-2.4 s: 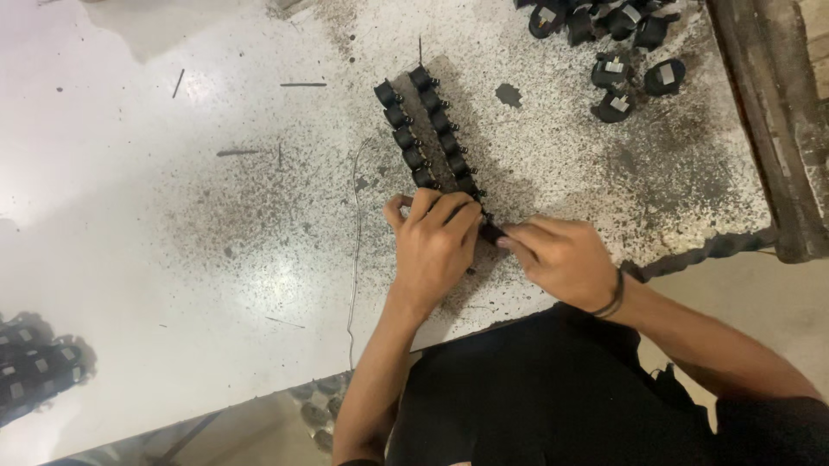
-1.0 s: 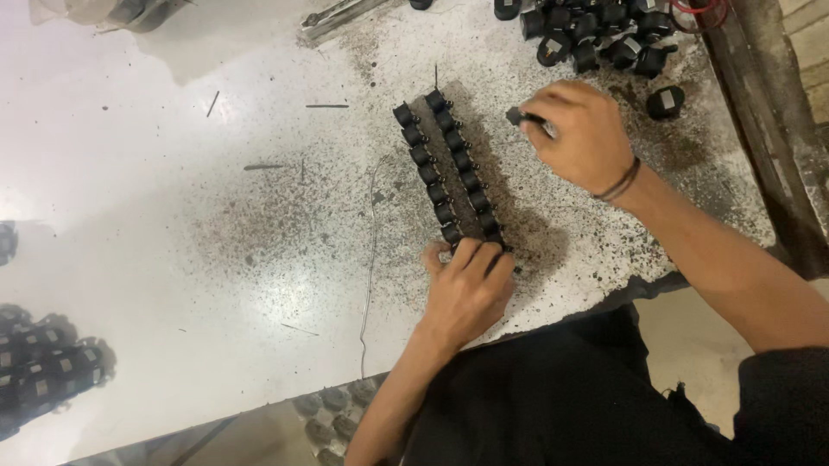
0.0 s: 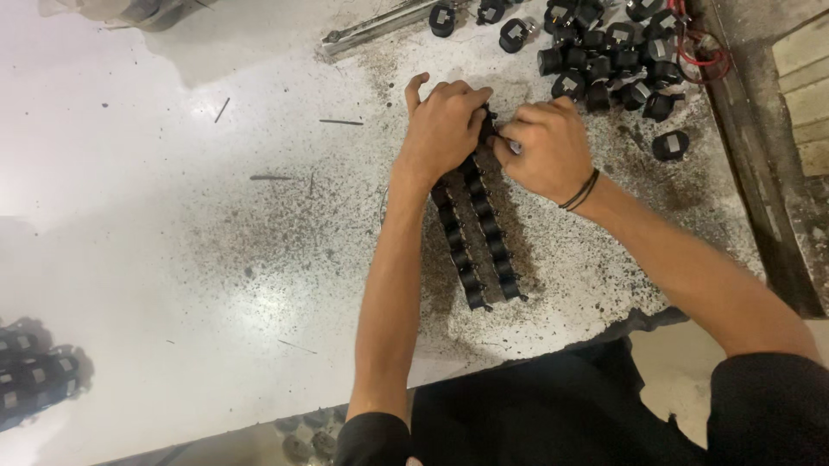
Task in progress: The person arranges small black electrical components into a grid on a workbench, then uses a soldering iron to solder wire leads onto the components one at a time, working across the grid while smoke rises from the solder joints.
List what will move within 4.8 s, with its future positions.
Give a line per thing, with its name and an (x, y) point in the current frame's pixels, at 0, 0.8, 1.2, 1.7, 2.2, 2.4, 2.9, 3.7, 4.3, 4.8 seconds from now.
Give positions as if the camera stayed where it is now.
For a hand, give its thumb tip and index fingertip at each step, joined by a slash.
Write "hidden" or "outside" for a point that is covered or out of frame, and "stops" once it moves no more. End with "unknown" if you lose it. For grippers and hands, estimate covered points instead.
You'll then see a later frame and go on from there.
black cylindrical component: hidden hidden (533, 165) (503, 169) stops
black cylindrical component: hidden hidden (570, 103) (570, 103) (561, 132) (520, 203) (503, 191) (508, 190) stops
black cylindrical component: hidden hidden hidden hidden hidden (604, 99) (560, 91) (513, 209) (516, 209) (520, 208)
left hand: (474, 111)/(488, 95) (485, 141)/(501, 111) (495, 167)/(503, 115) (493, 163)/(499, 114) (499, 180)/(498, 104) (501, 179)/(502, 105) (510, 185)/(512, 86) (509, 205)/(512, 96) (516, 221)/(518, 215) (525, 244)/(530, 235)
right hand: (497, 141)/(506, 137) (513, 99)/(541, 90) (531, 177)/(539, 164) (515, 177)/(521, 174) (564, 138)/(565, 129) (524, 203)/(531, 197) (576, 86)/(558, 81) (580, 127)/(622, 109) (531, 246)/(538, 235) (567, 162)/(563, 135)

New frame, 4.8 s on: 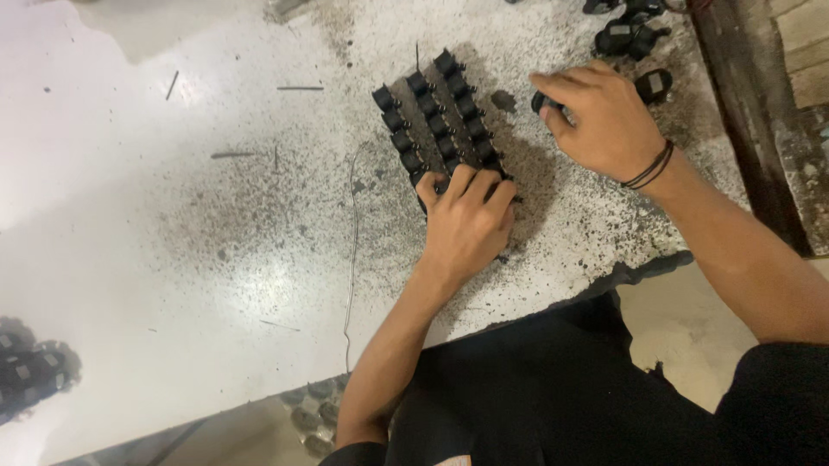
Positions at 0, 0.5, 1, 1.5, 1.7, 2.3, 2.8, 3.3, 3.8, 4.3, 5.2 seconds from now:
black cylindrical component: (547, 102) (515, 223) (511, 212) stops
black cylindrical component: hidden hidden outside (519, 246) (521, 233) stops
black cylindrical component: (654, 85) (654, 85) (654, 85) (654, 85) (654, 85) (627, 108) (473, 53) (488, 45) hidden hidden hidden
black cylindrical component: hidden hidden hidden hidden hidden hidden hidden (528, 26) (485, 57) (479, 52) hidden
black cylindrical component: hidden hidden hidden hidden hidden hidden hidden hidden hidden (521, 10) (501, 89)
left hand: (502, 206)/(506, 196) (499, 202)/(504, 197) (491, 208)/(501, 196) (507, 223)/(511, 216) (506, 224)/(511, 217) (500, 191)/(493, 183) (439, 65)/(444, 47) (480, 52)/(486, 26) (468, 44)/(483, 23) (479, 70)/(491, 36) (492, 98)/(501, 34)
right hand: (544, 115)/(538, 85) (525, 234)/(534, 231) outside (533, 263)/(538, 249) (540, 225)/(553, 216) (628, 115)/(633, 83) outside (528, 39)/(521, 4) (484, 71)/(494, 55) (522, 26)/(513, 11) (574, 80)/(559, 35)

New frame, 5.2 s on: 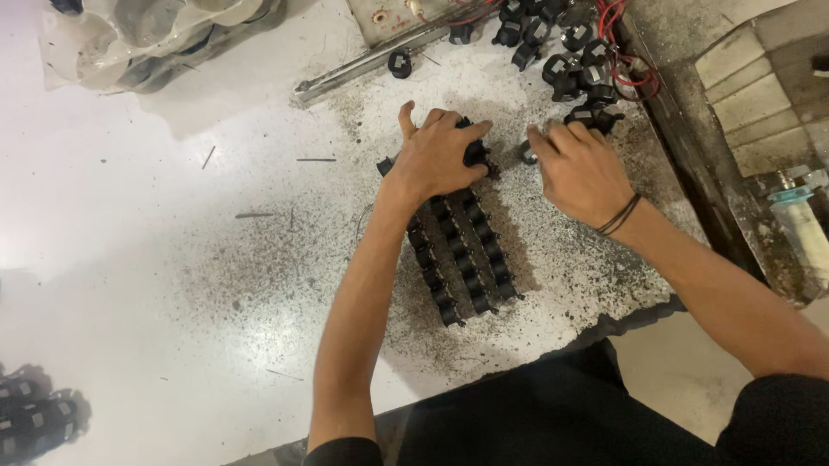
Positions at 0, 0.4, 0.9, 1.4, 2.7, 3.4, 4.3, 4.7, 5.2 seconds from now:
black cylindrical component: (528, 153) (504, 198) (490, 176) (494, 183) stops
black cylindrical component: hidden hidden (535, 138) (533, 209) hidden hidden (503, 202) stops
black cylindrical component: hidden hidden hidden hidden (583, 179) (515, 222) hidden hidden (512, 221)
black cylindrical component: hidden hidden hidden hidden (580, 113) (580, 113) (521, 244) (522, 241) hidden
black cylindrical component: hidden hidden hidden hidden (607, 96) (607, 96) (607, 96) (612, 78) (572, 156)
left hand: (481, 176)/(487, 127) (481, 173)/(484, 130) (489, 189)/(488, 122) (492, 194)/(489, 186) (500, 216)/(503, 206) (501, 212)/(505, 205) (509, 230)/(509, 225) (504, 231)/(508, 226) (515, 254)/(517, 247)
right hand: (550, 163)/(534, 128) (513, 208)/(524, 206) (546, 134)/(534, 123) (538, 212)/(542, 205) (584, 192)/(575, 169) (550, 152)/(570, 142) (540, 261)/(534, 251) (598, 109)/(602, 95) (587, 172)/(578, 157)

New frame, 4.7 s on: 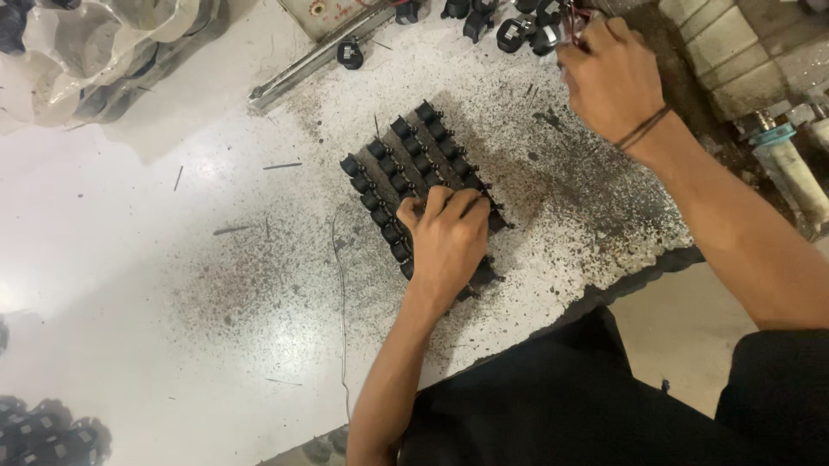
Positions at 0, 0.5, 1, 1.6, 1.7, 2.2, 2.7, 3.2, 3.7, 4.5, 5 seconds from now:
black cylindrical component: (573, 35) (540, 124) (532, 241) (507, 238) stops
black cylindrical component: hidden hidden (510, 39) (510, 38) (509, 70) (519, 259) stops
black cylindrical component: hidden hidden hidden hidden hidden (543, 42) (537, 42) (514, 100) (448, 96) (456, 97) (457, 97)
black cylindrical component: hidden hidden hidden hidden hidden hidden hidden hidden (475, 29) (491, 121) (476, 131)
left hand: (479, 212)/(482, 206) (495, 233)/(494, 227) (493, 231)/(496, 224) (489, 237)/(496, 223) (500, 245)/(503, 233) (504, 251)/(507, 246) (465, 175)/(467, 175) (427, 118)/(430, 97) (434, 103)/(443, 83) (455, 101)/(462, 84) (455, 99)/(466, 84)
right hand: (563, 70)/(566, 54) (558, 139)/(547, 124) (541, 243)/(548, 236) (526, 32)/(509, 23) (526, 65)/(518, 58) (533, 270)/(539, 267) (538, 51)/(535, 23) (507, 116)/(521, 99) (495, 31)/(472, 20) (511, 117)/(497, 106) (481, 146)/(487, 125)

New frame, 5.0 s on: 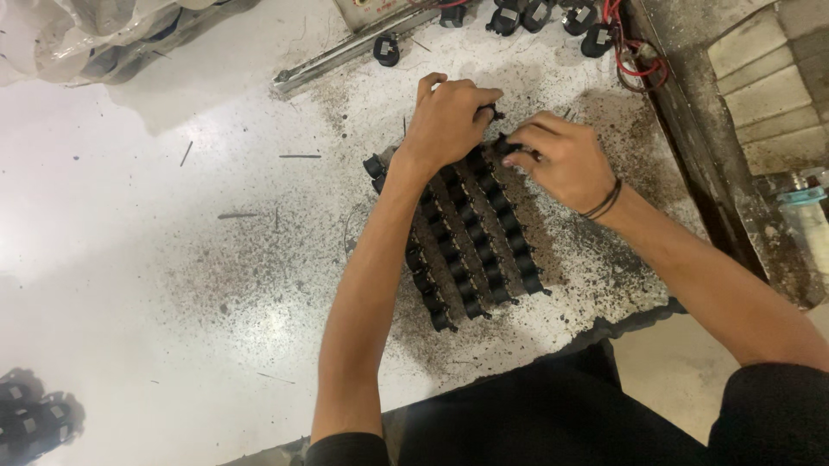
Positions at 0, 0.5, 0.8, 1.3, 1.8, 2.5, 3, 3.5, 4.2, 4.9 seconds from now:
black cylindrical component: (504, 148) (495, 125) (497, 128) hidden hidden hidden hidden hidden hidden (498, 128)
black cylindrical component: hidden (572, 2) (517, 167) (501, 139) (501, 134) hidden hidden hidden hidden (506, 147)
black cylindrical component: (597, 40) (597, 40) (597, 40) (584, 56) (518, 167) stops
black cylindrical component: hidden hidden hidden hidden hidden hidden hidden hidden (547, 203) (527, 185)
black cylindrical component: hidden hidden hidden hidden hidden hidden hidden hidden (612, 117) (580, 187)
left hand: (486, 112)/(498, 98) (491, 127)/(505, 98) (499, 136)/(508, 111) (506, 159)/(511, 108) (508, 155)/(512, 109) (506, 155)/(506, 113) (507, 153)/(509, 110) (506, 154)/(505, 111) (512, 178)/(503, 104) (524, 191)/(519, 174)
right hand: (506, 163)/(515, 143) (572, 28)/(569, 25) (526, 168)/(528, 159) (607, 61)/(594, 52) (534, 142)/(547, 150) (396, 69)/(373, 42) (495, 30)/(507, 6) (499, 16)/outside (562, 205)/(560, 202) (585, 195)/(585, 168)

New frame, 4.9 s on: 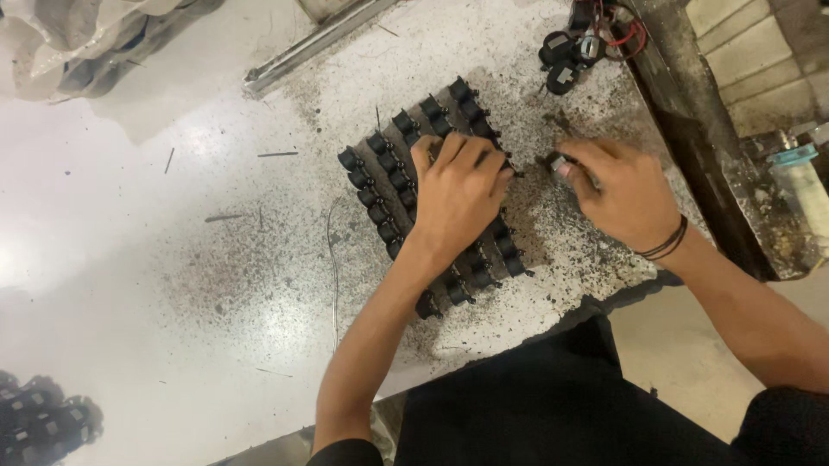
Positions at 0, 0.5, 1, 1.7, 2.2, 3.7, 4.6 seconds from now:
black cylindrical component: (561, 164) (520, 198) hidden hidden hidden (514, 186) (514, 186)
black cylindrical component: (561, 79) (561, 79) (582, 149) (551, 213) (530, 209) (524, 204) (524, 204)
black cylindrical component: (587, 48) (587, 48) (587, 48) (587, 48) (582, 21) hidden (535, 227)
black cylindrical component: (557, 48) (557, 48) (557, 48) (557, 48) (557, 48) (585, 226) (545, 248)
left hand: (505, 172)/(498, 156) (499, 178)/(501, 176) (514, 200)/(512, 191) (512, 198)/(515, 196) (511, 199)/(517, 195) (537, 244)/(542, 232) (316, 233)/(300, 223)
right hand: (568, 172)/(565, 144) (529, 190)/(532, 186) (583, 157)/(580, 149) (558, 222)/(557, 207) (550, 58)/(572, 23) (576, 248)/(591, 211) (652, 252)/(663, 248)

